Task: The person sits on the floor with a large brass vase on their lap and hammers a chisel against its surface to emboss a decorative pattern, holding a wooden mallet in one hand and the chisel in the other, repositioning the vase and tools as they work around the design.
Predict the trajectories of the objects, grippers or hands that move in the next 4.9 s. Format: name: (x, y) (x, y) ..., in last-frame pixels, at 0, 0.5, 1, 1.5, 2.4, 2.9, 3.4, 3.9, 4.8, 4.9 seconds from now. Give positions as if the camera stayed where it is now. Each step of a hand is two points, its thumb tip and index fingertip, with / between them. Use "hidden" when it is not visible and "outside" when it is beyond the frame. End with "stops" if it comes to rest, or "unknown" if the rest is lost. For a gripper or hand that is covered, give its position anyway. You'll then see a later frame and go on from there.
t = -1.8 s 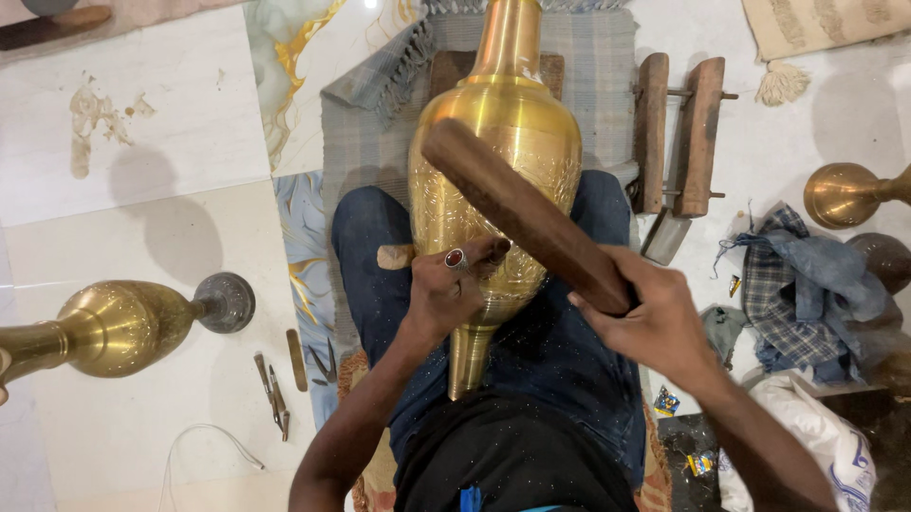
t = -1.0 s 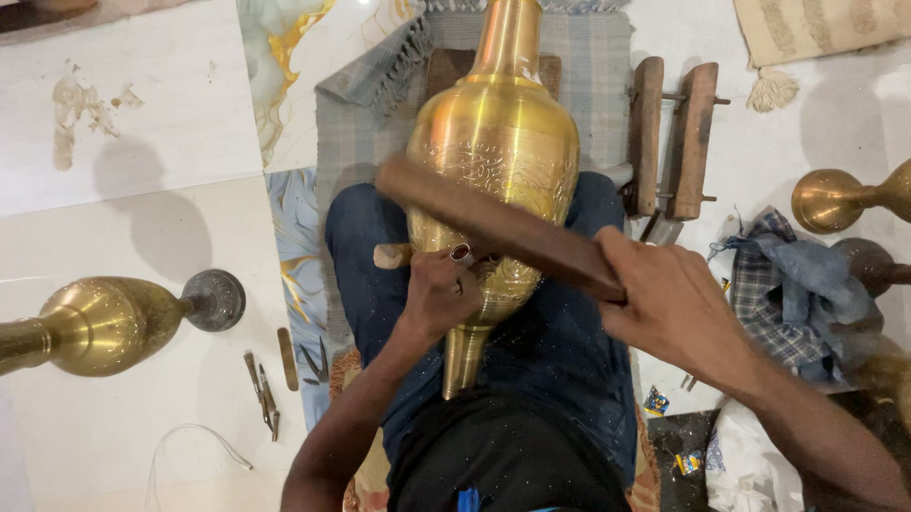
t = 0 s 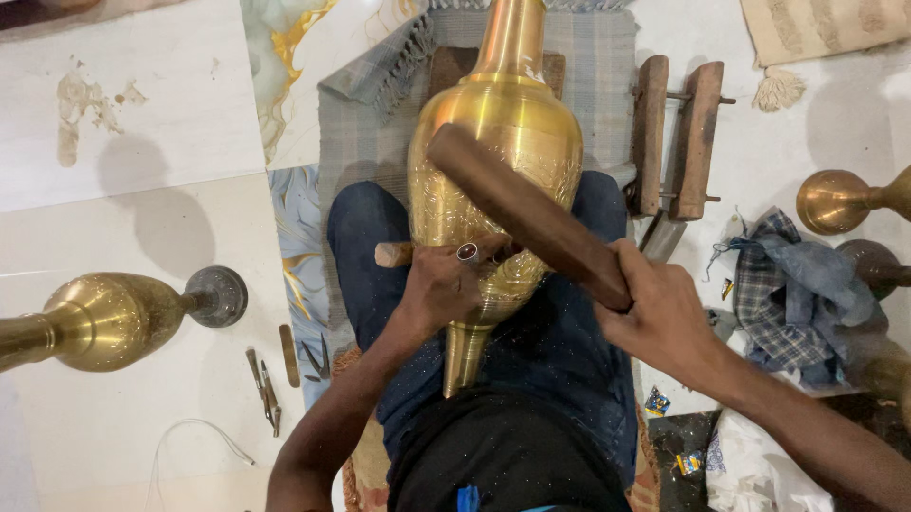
wooden mallet stick: (531, 218) (519, 242) (541, 229) (600, 199) (565, 229) (585, 226) (573, 234) (536, 245) (567, 232) (583, 229)
small metal chisel: (503, 253) (495, 263) (502, 260) (514, 255) (515, 260) (518, 262) (522, 262) (510, 266) (493, 231) (485, 232)
left hand: (468, 266)/(484, 255) (472, 285)/(490, 255) (471, 270)/(497, 249) (473, 274)/(494, 254) (479, 271)/(508, 245) (479, 276)/(508, 250) (481, 275)/(508, 254) (491, 274)/(501, 261) (491, 268)/(495, 227) (489, 260)/(496, 227)
right hand: (607, 309)/(607, 269) (600, 306)/(605, 267) (593, 302)/(612, 274) (606, 312)/(612, 273) (592, 304)/(608, 268) (596, 302)/(613, 267) (596, 307)/(610, 275) (611, 315)/(619, 277) (576, 321)/(592, 300) (567, 324)/(582, 303)

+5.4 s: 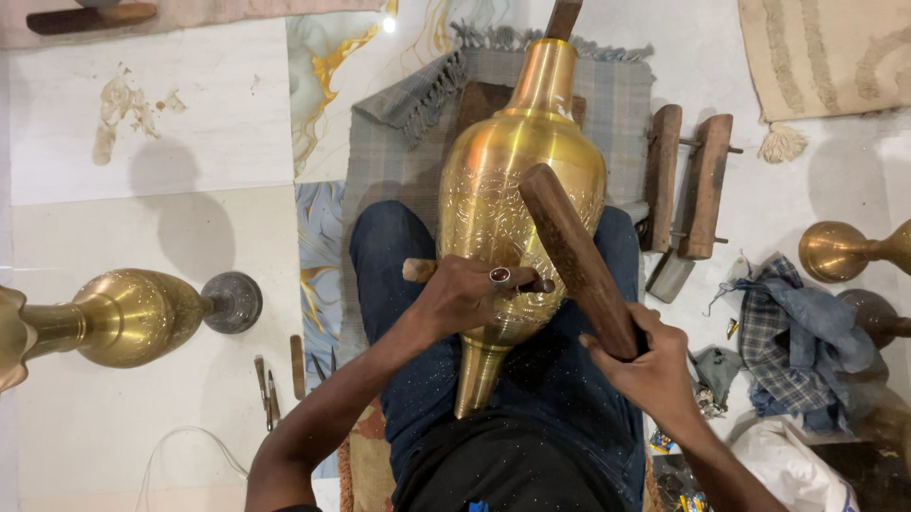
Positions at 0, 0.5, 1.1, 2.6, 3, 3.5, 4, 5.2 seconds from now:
wooden mallet stick: (579, 262) (553, 276) (603, 271) (586, 306) (662, 339) (633, 332) (687, 379) (679, 384)
small metal chisel: (534, 286) (519, 285) (536, 287) (541, 301) (512, 258) (553, 308) (562, 324) (560, 322)
left hand: (501, 284)/(536, 268) (495, 289)/(532, 268) (490, 293)/(525, 279) (510, 307)/(558, 283) (514, 263)/(530, 240) (506, 301)/(556, 296) (518, 310)/(545, 307) (506, 290)/(522, 297)
right hand: (588, 344)/(605, 314) (611, 342)/(623, 310) (606, 346)/(622, 321) (605, 373)/(630, 362) (579, 387)/(601, 374) (575, 376)/(591, 365) (601, 376)/(614, 377) (592, 363)/(610, 364)

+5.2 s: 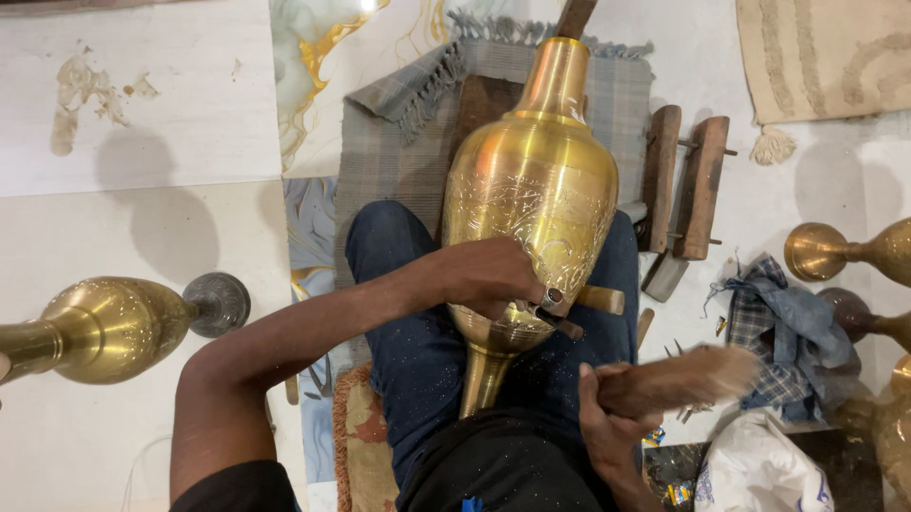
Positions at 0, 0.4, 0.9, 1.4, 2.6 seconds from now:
wooden mallet stick: (675, 383) (597, 333) (594, 338) (623, 334) (690, 391)

